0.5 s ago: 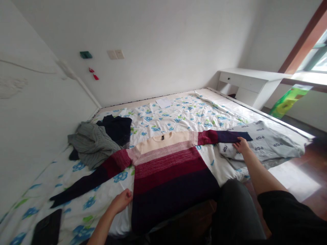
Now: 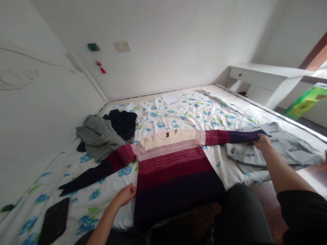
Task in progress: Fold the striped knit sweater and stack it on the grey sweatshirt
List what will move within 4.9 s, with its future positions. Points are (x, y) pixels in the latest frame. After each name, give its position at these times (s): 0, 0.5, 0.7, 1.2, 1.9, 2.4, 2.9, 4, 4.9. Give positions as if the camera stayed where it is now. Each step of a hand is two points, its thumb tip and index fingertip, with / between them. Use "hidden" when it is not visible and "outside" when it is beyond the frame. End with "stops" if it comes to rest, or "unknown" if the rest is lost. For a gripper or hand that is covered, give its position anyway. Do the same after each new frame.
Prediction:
left hand: (134, 192)/(132, 193) (136, 192)/(134, 192) (137, 191)/(134, 193) (140, 176)/(144, 169) (149, 165)/(152, 155) (148, 164)/(146, 157) (149, 168)/(149, 165) (125, 166)/(123, 167) (131, 129)/(134, 124)

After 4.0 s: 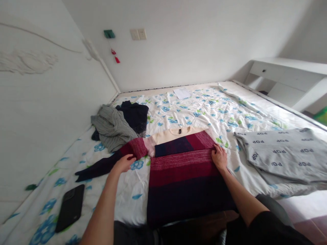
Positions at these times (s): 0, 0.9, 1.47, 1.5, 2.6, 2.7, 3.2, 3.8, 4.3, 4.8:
left hand: (137, 159)/(135, 159) (148, 121)/(151, 116) (151, 168)/(157, 161) (151, 168)/(157, 160) (155, 160)/(158, 150) (153, 161)/(155, 151) (152, 159)/(157, 152) (155, 147)/(154, 148) (151, 140)/(150, 142) (163, 149)/(163, 143)

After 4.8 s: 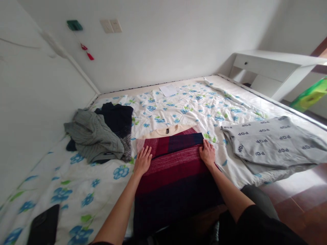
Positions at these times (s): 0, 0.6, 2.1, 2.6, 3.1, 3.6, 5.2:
left hand: (150, 154)/(150, 147) (170, 145)/(171, 138) (149, 157)/(146, 150) (149, 160)/(149, 152) (148, 157)/(150, 154) (155, 144)/(155, 141) (132, 171)/(131, 171)
right hand: (202, 147)/(204, 139) (202, 147)/(206, 140) (205, 140)/(205, 142) (174, 141)/(174, 133) (181, 143)/(182, 136) (192, 140)/(193, 134) unknown

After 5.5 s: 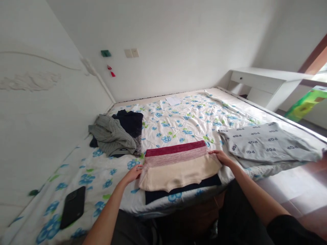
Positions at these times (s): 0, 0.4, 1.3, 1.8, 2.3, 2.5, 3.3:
left hand: (145, 169)/(144, 168) (150, 178)/(147, 174) (173, 190)/(171, 191) (153, 164)/(151, 162) (153, 160)/(150, 163) (151, 161)/(148, 164) (170, 186)/(170, 183)
right hand: (211, 153)/(209, 154) (208, 153)/(210, 149) (202, 180)/(199, 178) (207, 152)/(207, 149) unknown

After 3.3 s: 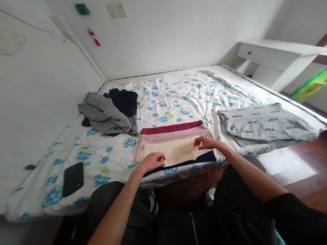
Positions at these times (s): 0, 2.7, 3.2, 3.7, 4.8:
left hand: (163, 162)/(164, 161) (147, 165)/(140, 168) (157, 145)/(158, 140) (156, 140)/(150, 134) (155, 141)/(149, 134)
right hand: (200, 148)/(195, 146) (209, 144)/(212, 140) (193, 134)/(191, 129) (179, 135)/(183, 130) (184, 132)/(184, 127)

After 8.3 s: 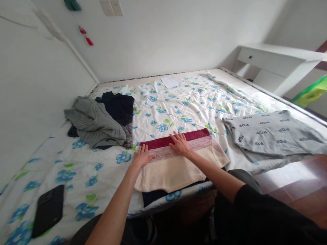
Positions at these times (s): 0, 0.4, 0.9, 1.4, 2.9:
left hand: (155, 153)/(147, 145) (155, 153)/(148, 145) (155, 153)/(147, 144) (155, 153)/(147, 144) (143, 177)/(140, 178)
right hand: (169, 143)/(170, 133) (154, 152)/(155, 142) (189, 138)/(192, 131) (202, 133)/(207, 127) (220, 153)/(223, 158)

